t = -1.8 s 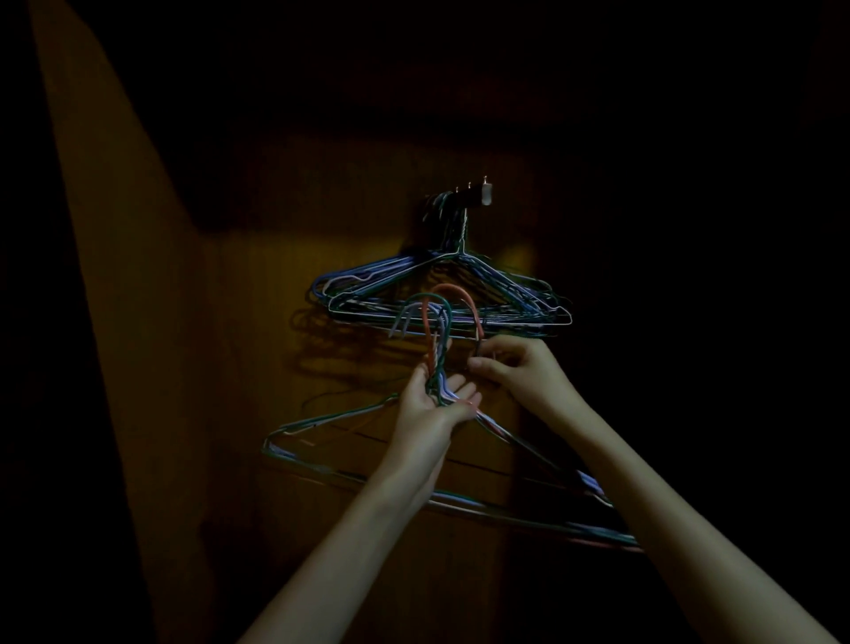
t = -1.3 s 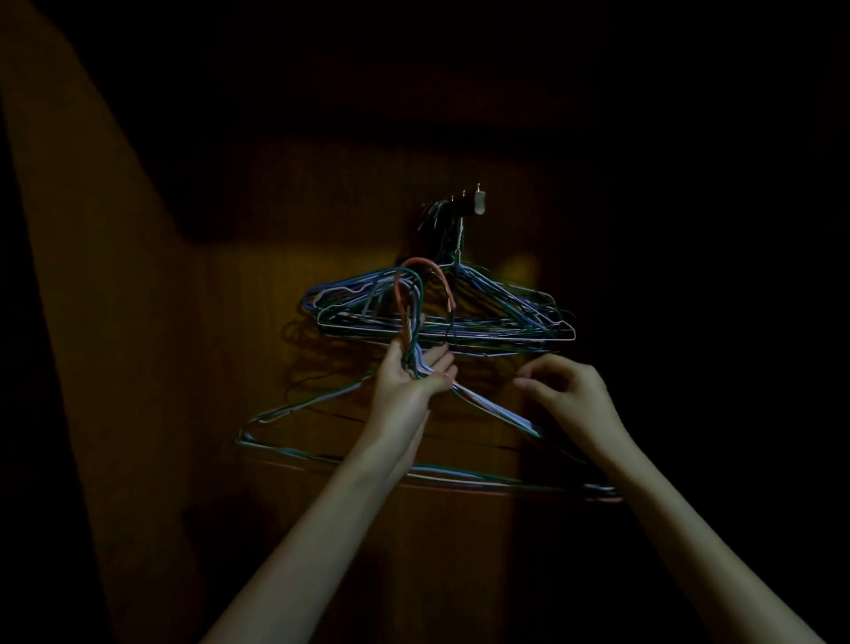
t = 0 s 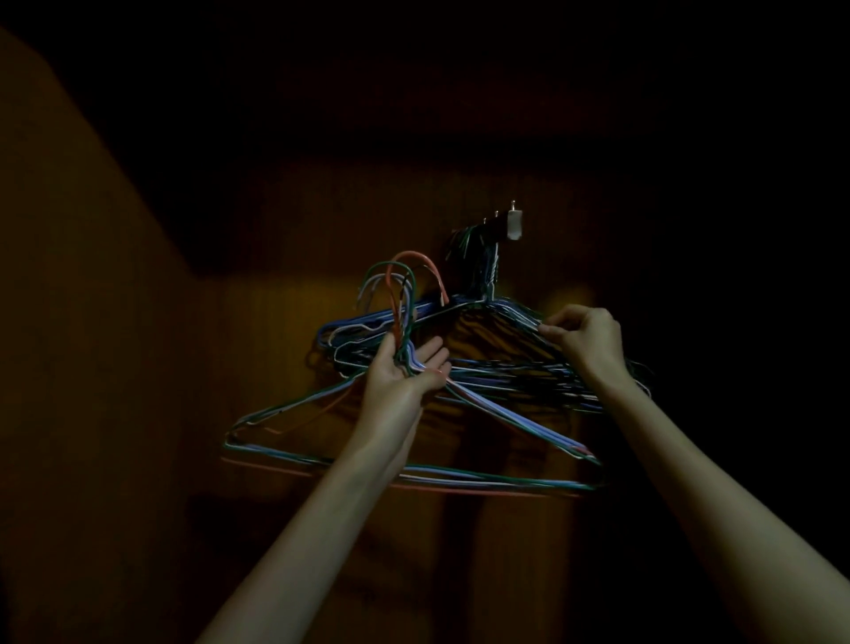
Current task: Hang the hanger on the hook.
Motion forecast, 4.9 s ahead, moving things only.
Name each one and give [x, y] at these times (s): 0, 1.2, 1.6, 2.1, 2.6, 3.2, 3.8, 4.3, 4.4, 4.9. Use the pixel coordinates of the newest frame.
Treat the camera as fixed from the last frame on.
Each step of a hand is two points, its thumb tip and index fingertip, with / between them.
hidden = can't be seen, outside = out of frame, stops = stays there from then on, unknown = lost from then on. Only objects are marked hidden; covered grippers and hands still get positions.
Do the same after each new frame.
bunch of coloured wire hangers: [414, 428] [413, 483] [409, 493] [411, 494] [403, 510] [416, 497] [422, 448] [412, 446] [410, 448] [419, 471]
light blue hanger: hidden [425, 482] [428, 487] [442, 473] [480, 456] [522, 355] [499, 344] [489, 348] stops
light blue hanger: hidden hidden hidden hidden [423, 511] [434, 490] [435, 441] [424, 440] [422, 442] [435, 465]
coral red hanger: hidden hidden hidden hidden [395, 515] [406, 498] [419, 448] [406, 449] [404, 451] [409, 476]
left hand: [442, 379]/[402, 321] [446, 407]/[426, 350] [445, 412]/[422, 355] [455, 415]/[432, 351] [455, 423]/[429, 353] [449, 403]/[419, 348] [450, 378]/[401, 320] [446, 385]/[402, 316] [446, 386]/[402, 318] [453, 408]/[405, 334]
right hand: [537, 325]/[540, 330] [467, 429]/[456, 428] [476, 427]/[466, 435] [496, 422]/[490, 429] [536, 425]/[531, 436] [579, 321]/[573, 320] [541, 310]/[537, 308] [531, 319]/[534, 311] [531, 323]/[536, 308] [491, 400]/[486, 390]

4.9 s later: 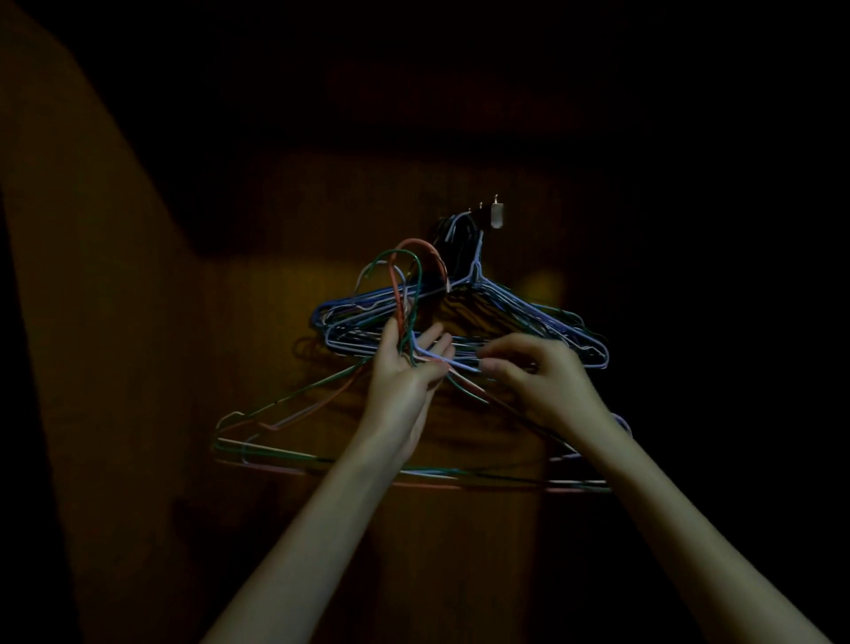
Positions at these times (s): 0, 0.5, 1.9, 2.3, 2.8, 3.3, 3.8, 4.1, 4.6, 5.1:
bunch of coloured wire hangers: [417, 420] [416, 430] [411, 388] [413, 394] [421, 406] [428, 418] [416, 429] [443, 431] [415, 490] [400, 564]
light blue hanger: [430, 414] [432, 419] [480, 325] [471, 328] stops
coral red hanger: [409, 424] [410, 435] [409, 392] [411, 399] [419, 411] [446, 418] [462, 402] [474, 412] [477, 461] [485, 586]
thin white wire hanger: hidden hidden hidden hidden hidden hidden hidden hidden [415, 488] [400, 564]
green wire hanger: hidden hidden hidden hidden hidden hidden hidden hidden [412, 491] [398, 566]
left hand: [446, 368]/[403, 308] [446, 381]/[405, 315] [442, 335]/[404, 281] [444, 342]/[407, 285] [452, 348]/[414, 293] [462, 361]/[415, 302] [454, 365]/[407, 303] [477, 370]/[435, 311] [459, 423]/[429, 341] [461, 489]/[430, 383]
right hand: [476, 361]/[472, 353] [489, 382]/[482, 372] [537, 301]/[525, 299] [523, 307]/[526, 301] [486, 347]/[479, 343] [467, 377]/[464, 373] [505, 354]/[496, 358] [504, 353]/[497, 338] [491, 376]/[480, 367] [489, 455]/[490, 439]

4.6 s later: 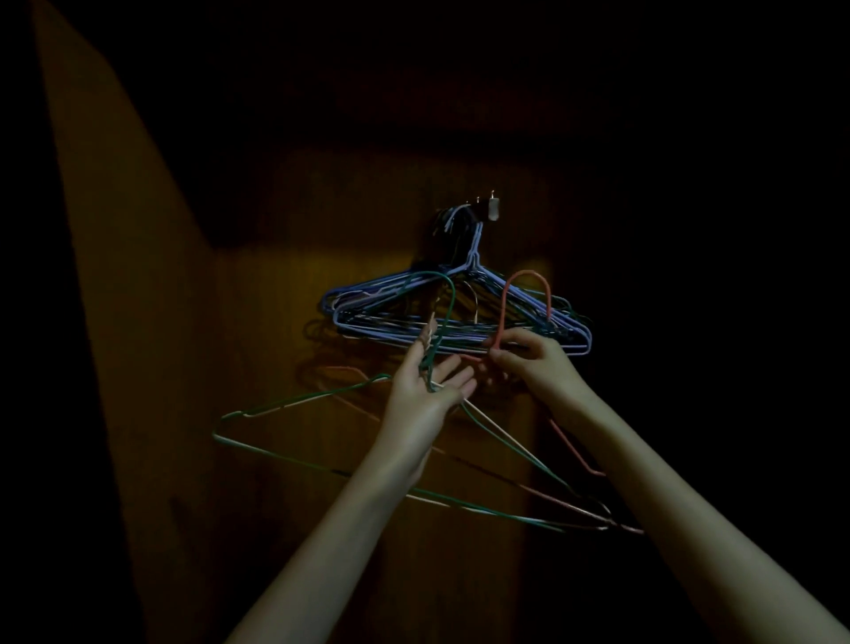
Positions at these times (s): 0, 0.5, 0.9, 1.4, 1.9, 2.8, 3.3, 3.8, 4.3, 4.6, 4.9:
bunch of coloured wire hangers: [428, 445] [420, 499] [418, 500] [448, 466] [460, 397] [427, 362] [428, 372] [436, 383] hidden hidden hidden
coral red hanger: [478, 422] [489, 516] [501, 469] [494, 448] [512, 374] [486, 325] [469, 327] stops
thin white wire hanger: [428, 444] [420, 499] [418, 500] [448, 468] [462, 397] [429, 363] [430, 373] [438, 382] [472, 352] [493, 383] [484, 419]
green wire hanger: [425, 446] [418, 501] [417, 500] [445, 466] [459, 397] [426, 362] [427, 371] [434, 383] [431, 383] [456, 408] [439, 451]
left hand: [464, 388]/[437, 320] [469, 437]/[440, 353] [463, 437]/[438, 357] [483, 411]/[452, 339] [492, 347]/[460, 288] [453, 320]/[425, 268] [456, 327]/[428, 276] [459, 336]/[431, 282] [460, 333]/[426, 275] [489, 358]/[462, 297] [474, 396]/[450, 322]
right hand: [489, 351]/[480, 343] [489, 417]/[489, 404] [494, 390]/[506, 392] [498, 377]/[505, 371] [543, 331]/[545, 329] [498, 283]/[499, 282] [502, 305]/[504, 293] [483, 348]/[482, 349] [523, 326]/[520, 331] [496, 321]/[491, 305] [497, 349]/[492, 346]

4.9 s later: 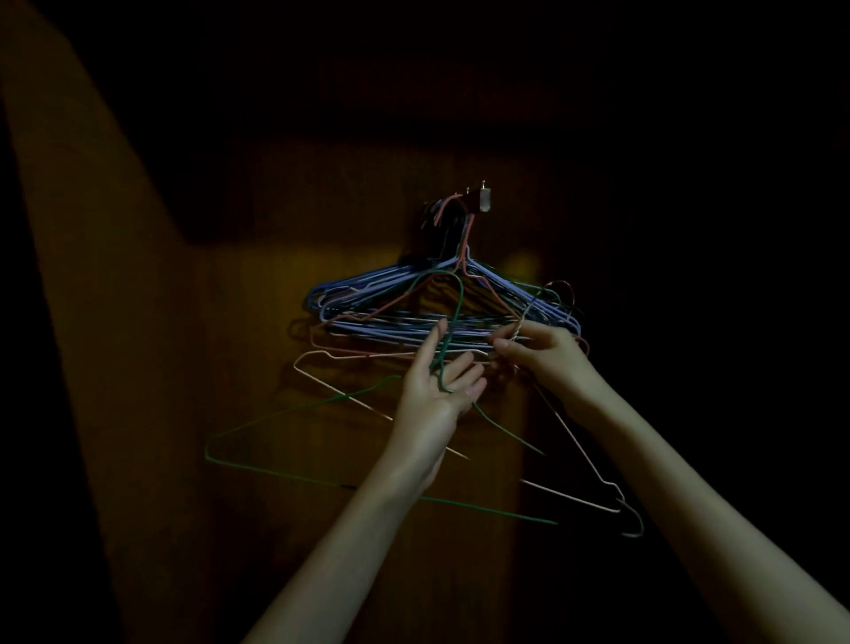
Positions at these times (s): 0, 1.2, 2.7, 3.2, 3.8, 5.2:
thin white wire hanger: [481, 414] [484, 460] [461, 305] [462, 305] [462, 305] hidden
green wire hanger: [436, 449] [440, 506] [421, 360] [439, 358] [500, 302] [438, 311]
left hand: [471, 392]/[443, 316] [487, 426]/[460, 342] [446, 317]/[419, 266] [460, 316]/[435, 264] [433, 267]/[426, 248] [612, 389]/[624, 350]
right hand: [492, 342]/[487, 339] [492, 372]/[488, 367] [500, 285]/[496, 282] [491, 338]/[488, 332] [543, 278]/[539, 278] [740, 455]/[751, 404]

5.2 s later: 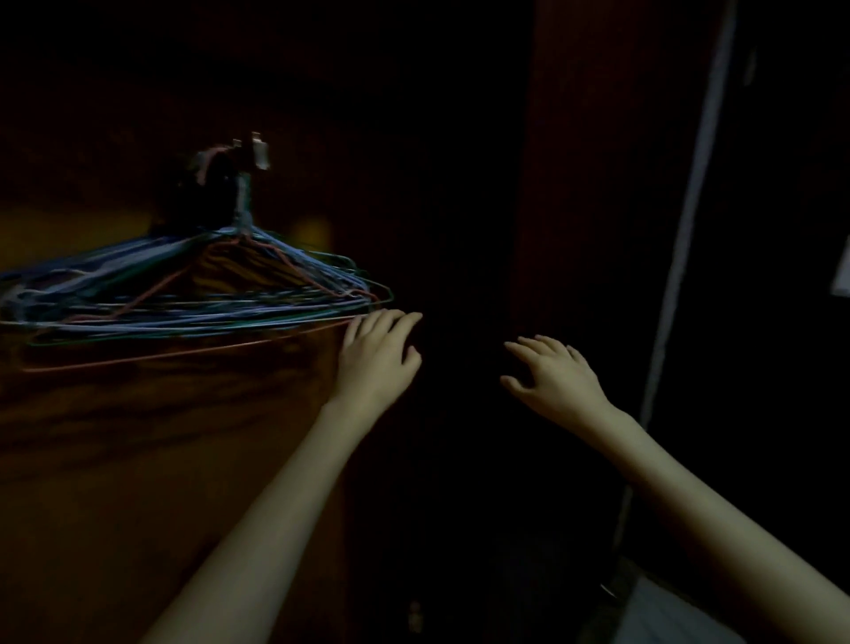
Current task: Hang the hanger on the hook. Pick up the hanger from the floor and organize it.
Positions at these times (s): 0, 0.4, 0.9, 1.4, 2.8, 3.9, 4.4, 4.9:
left hand: [413, 341]/[418, 305] [705, 388]/[712, 353] [814, 565]/[807, 533] outside outside outside outside outside
right hand: [503, 372]/[505, 333] [790, 433]/[795, 396] outside outside outside outside outside outside

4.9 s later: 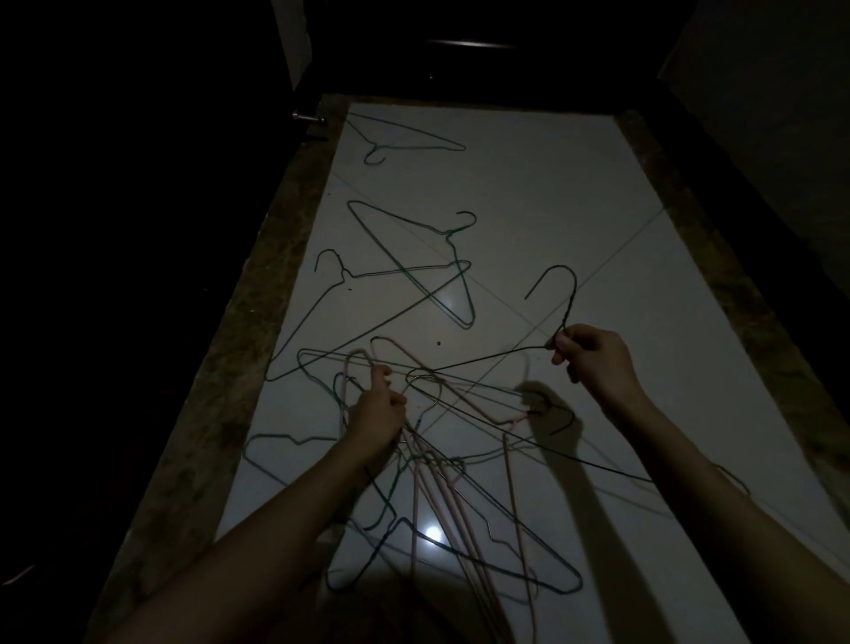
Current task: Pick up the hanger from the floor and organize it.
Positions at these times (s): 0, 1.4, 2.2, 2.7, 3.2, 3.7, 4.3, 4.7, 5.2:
black wire hanger: [551, 401] [556, 364] [376, 384] [299, 390] [357, 382] [422, 390] [410, 399] [396, 370] [384, 364]
dark green wire hanger: [432, 398] [402, 395] [399, 402] [413, 402] [453, 353] [433, 383] [416, 406] [400, 380] [386, 376]
pink hanger: [471, 461] [471, 461] [471, 461] [471, 461] [471, 461] [471, 461] [472, 454] [534, 362] [543, 338]
left hand: [393, 405]/[388, 373] [396, 383]/[393, 349] [386, 317]/[401, 312] [304, 327]/[322, 321] [352, 310]/[368, 310] [432, 330]/[436, 313] [418, 337]/[424, 320] [402, 300]/[408, 279] [409, 289]/[414, 271]
right hand: [562, 335]/[552, 355] [574, 305]/[558, 309] [449, 374]/[440, 368] [425, 439]/[421, 434] [467, 335]/[461, 334] [446, 372]/[444, 364] [501, 421]/[524, 403] [541, 312]/[539, 303] [564, 289]/[550, 292]

